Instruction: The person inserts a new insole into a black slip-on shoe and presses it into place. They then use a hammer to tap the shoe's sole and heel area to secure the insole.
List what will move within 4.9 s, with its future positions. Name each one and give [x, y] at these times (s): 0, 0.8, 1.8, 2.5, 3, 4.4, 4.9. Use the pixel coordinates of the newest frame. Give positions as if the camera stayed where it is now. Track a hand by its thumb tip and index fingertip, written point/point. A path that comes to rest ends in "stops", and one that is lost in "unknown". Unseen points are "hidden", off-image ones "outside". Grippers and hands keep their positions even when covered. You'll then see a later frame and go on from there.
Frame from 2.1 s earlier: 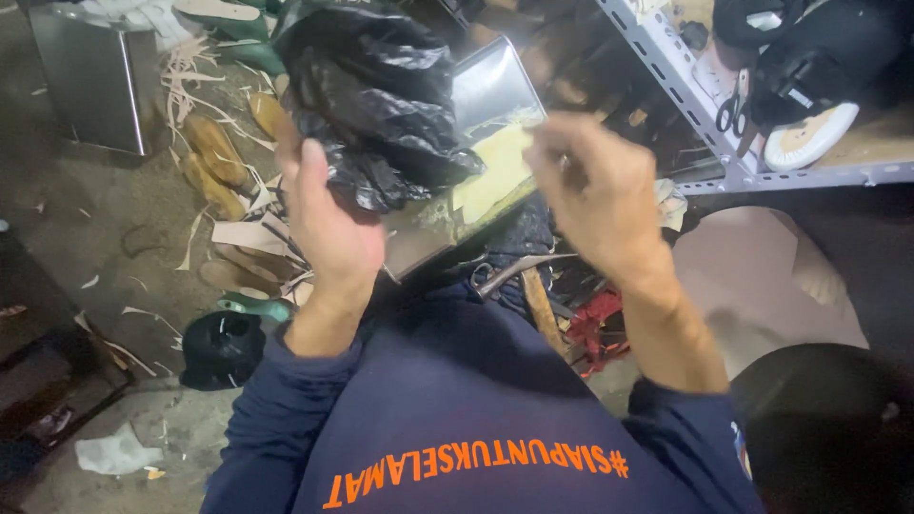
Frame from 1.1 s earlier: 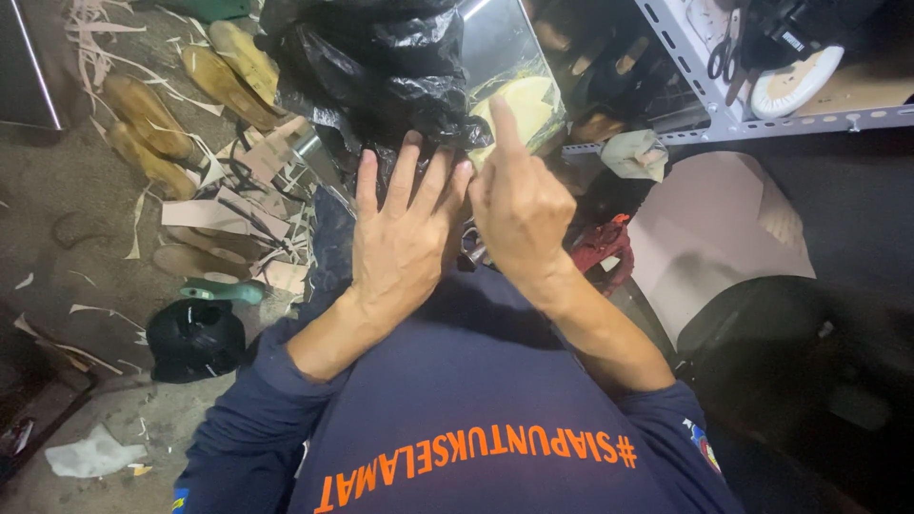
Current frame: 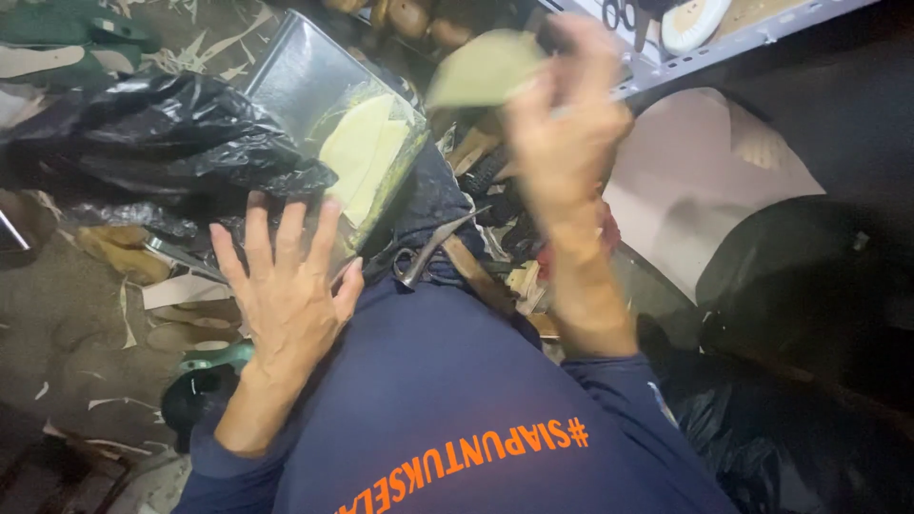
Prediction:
shiny metal tin: [307, 143] [307, 143] [253, 186] [222, 284] [208, 280] stops
black plastic bag: [164, 154] [260, 166] [349, 185] [203, 228] [215, 252] stops
pale yellow insole piece: [486, 71] [436, 215] [411, 233] stops
black slip-on shoe: hidden hidden hidden [342, 234] [352, 250] [345, 229] [336, 231]
left hand: [351, 253]/[330, 202] [231, 303]/[221, 224] [218, 222]/[122, 196] [202, 316]/[219, 323] [254, 248]/[196, 245] [311, 196]/[330, 204] [331, 249]/[328, 237]
right hand: [546, 77]/[562, 17] [404, 253]/[415, 221] [458, 172]/[418, 126] [359, 251]/[353, 190] [360, 240]/[339, 235] [355, 225]/[345, 227] [361, 290]/[339, 260]

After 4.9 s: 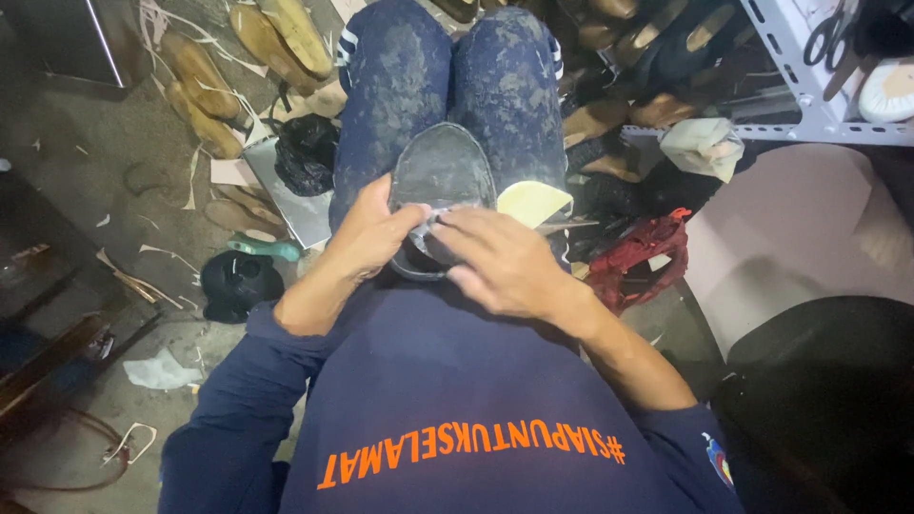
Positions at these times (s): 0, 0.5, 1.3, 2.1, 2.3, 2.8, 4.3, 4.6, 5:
pale yellow insole piece: [533, 203] [555, 208] [523, 172] [500, 184] [529, 188] [497, 181] [512, 171] [505, 162] [503, 148]
black slip-on shoe: [440, 197] [435, 185] [495, 229] [495, 224] [494, 224] [493, 221] [506, 215] [495, 211] [487, 213]
left hand: [427, 212]/[428, 198] [422, 190]/[423, 169] [479, 218]/[485, 162] [476, 219]/[477, 134] [476, 219]/[489, 165] [475, 222]/[482, 146] [495, 211]/[452, 113] [484, 176]/[481, 176] [467, 153]/[472, 190]
right hand: [448, 270]/[436, 230] [590, 213]/[586, 203] [557, 175]/[563, 166] [529, 187]/[533, 180] [561, 186]/[563, 182] [525, 183]/[529, 176] [520, 188]/[534, 135] [557, 183]/[564, 115] [496, 193]/[508, 168]

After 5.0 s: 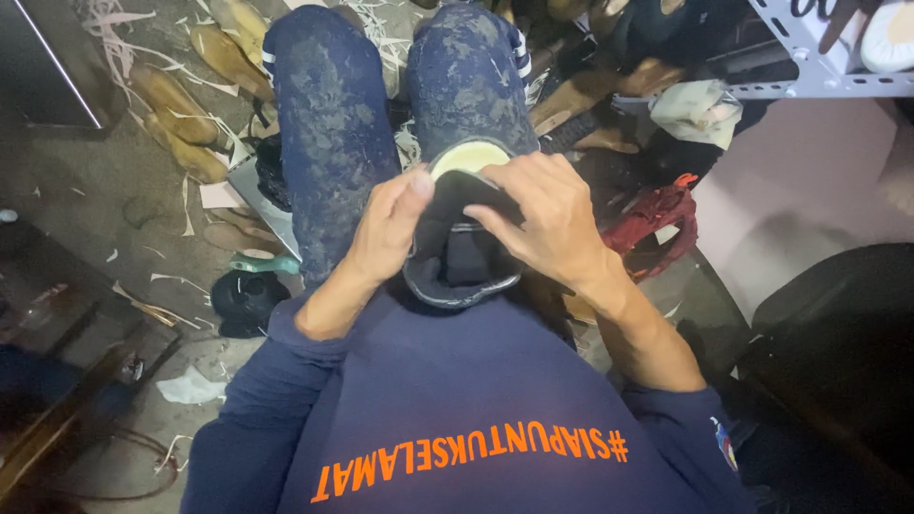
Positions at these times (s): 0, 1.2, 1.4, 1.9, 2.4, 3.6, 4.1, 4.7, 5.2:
pale yellow insole piece: [470, 158] [475, 154] [471, 154] [472, 148] [466, 129] hidden hidden hidden hidden
black slip-on shoe: [463, 228] [471, 211] [468, 214] [470, 212] [470, 198] [450, 249] [435, 177] [408, 176] [421, 169]
left hand: [429, 171]/[445, 204] [456, 205]/[460, 192] [459, 191]/[448, 185] [451, 176]/[437, 181] [440, 155]/[368, 94] [361, 277]/[413, 221] [385, 197]/[383, 222] [328, 159]/[373, 158] [371, 176]/[400, 201]
right hand: [471, 205]/[480, 178] [489, 197]/[484, 186] [482, 197]/[491, 127] [491, 197]/[506, 148] [490, 161]/[531, 102] [543, 196]/[473, 174] [473, 228]/[556, 129] [462, 233]/[483, 206] [469, 228]/[492, 211]

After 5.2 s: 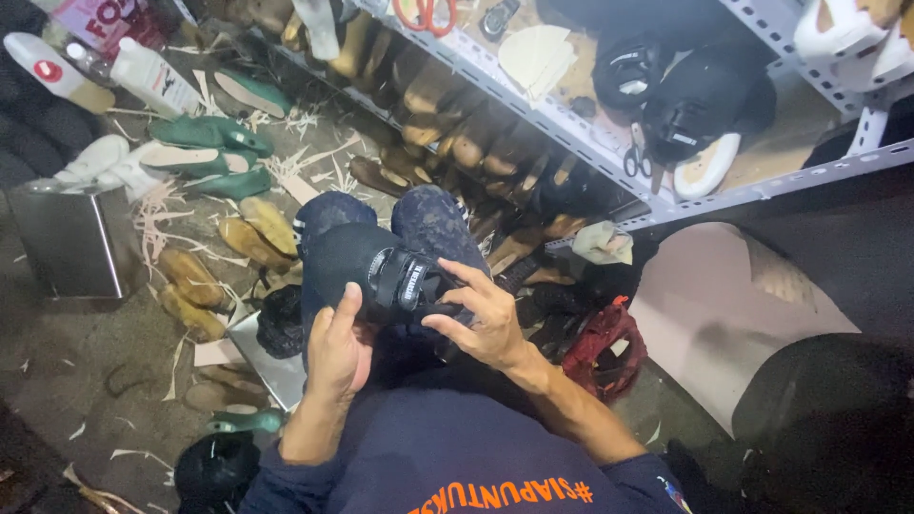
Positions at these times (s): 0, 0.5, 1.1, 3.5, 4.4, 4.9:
black slip-on shoe: [388, 277] [386, 293] [381, 305] hidden [433, 297] [427, 301]
wooden shoe last: hidden hidden hidden [544, 274] [466, 299] [458, 301]
left hand: [352, 285]/[373, 302] [357, 302]/[374, 311] [357, 307]/[356, 338] unknown
right hand: [427, 316]/[443, 304] [429, 330]/[445, 317] [430, 330]/[437, 294] [592, 297]/[583, 292] [483, 329]/[493, 270] [468, 332]/[464, 276]

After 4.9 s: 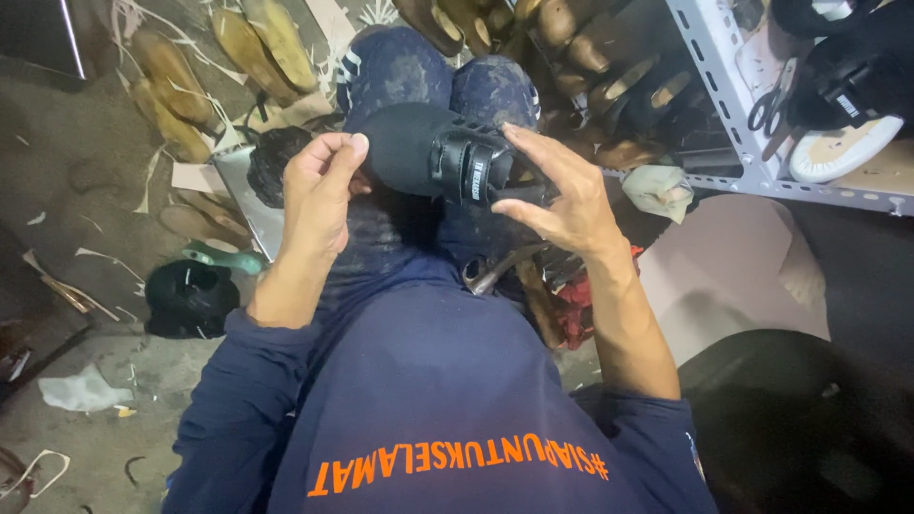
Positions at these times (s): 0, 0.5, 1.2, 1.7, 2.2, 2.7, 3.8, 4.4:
black slip-on shoe: [450, 154] [451, 156] [440, 152] [446, 153] [445, 160] [453, 146] [529, 158] [526, 152]
wooden shoe last: [486, 166] [480, 165] [479, 163] [497, 167] [493, 175] [505, 149] [520, 196] [521, 185]
left hand: [363, 141]/[364, 148] [365, 142]/[366, 152] [354, 129]/[357, 139] [355, 130]/[355, 131] [353, 136]/[352, 134] [369, 143]/[368, 146] [512, 202]/[544, 154] [531, 185]/[549, 140]
right hand: [489, 203]/[508, 135] [500, 202]/[514, 137] [487, 200]/[508, 134] [524, 201]/[587, 112] [509, 202]/[541, 134] [433, 191]/[432, 161] [516, 180]/[516, 130] [546, 174]/[553, 100]

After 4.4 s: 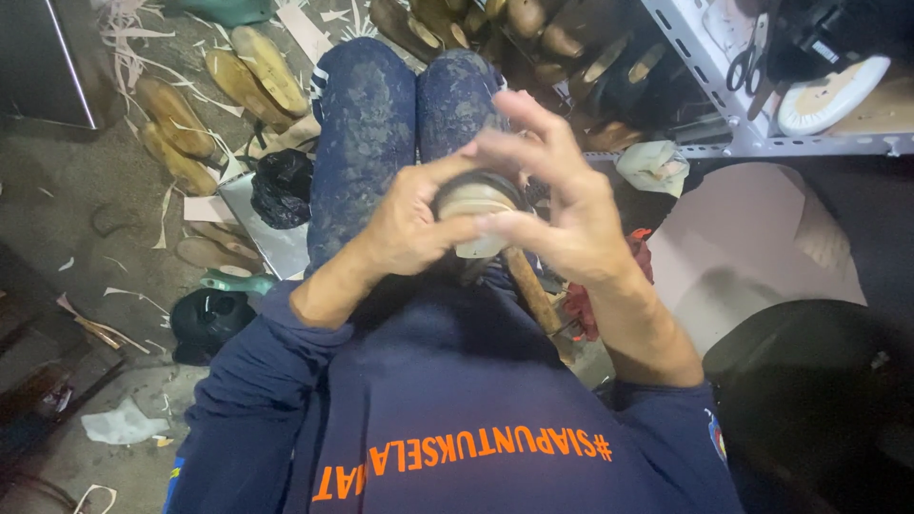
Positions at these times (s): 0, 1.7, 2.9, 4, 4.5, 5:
black slip-on shoe: [477, 190] [299, 107] [406, 148] [427, 132] [350, 138] [361, 137]
wooden shoe last: [477, 221] [292, 152] [411, 159] [432, 145] [354, 168] [364, 152]
metal hammer-head pliers: hidden [465, 257] [526, 257] [542, 245] [460, 198] [459, 211]
left hand: [488, 219]/[502, 174] [329, 136]/[310, 117] [459, 199]/[472, 158] [452, 183]/[479, 142] [379, 178]/[384, 102] [366, 174]/[382, 107]
right hand: [495, 211]/[493, 141] [516, 263]/[513, 247] [541, 297]/[513, 270] [560, 288]/[551, 306] [459, 242]/[445, 228] [459, 242]/[462, 258]

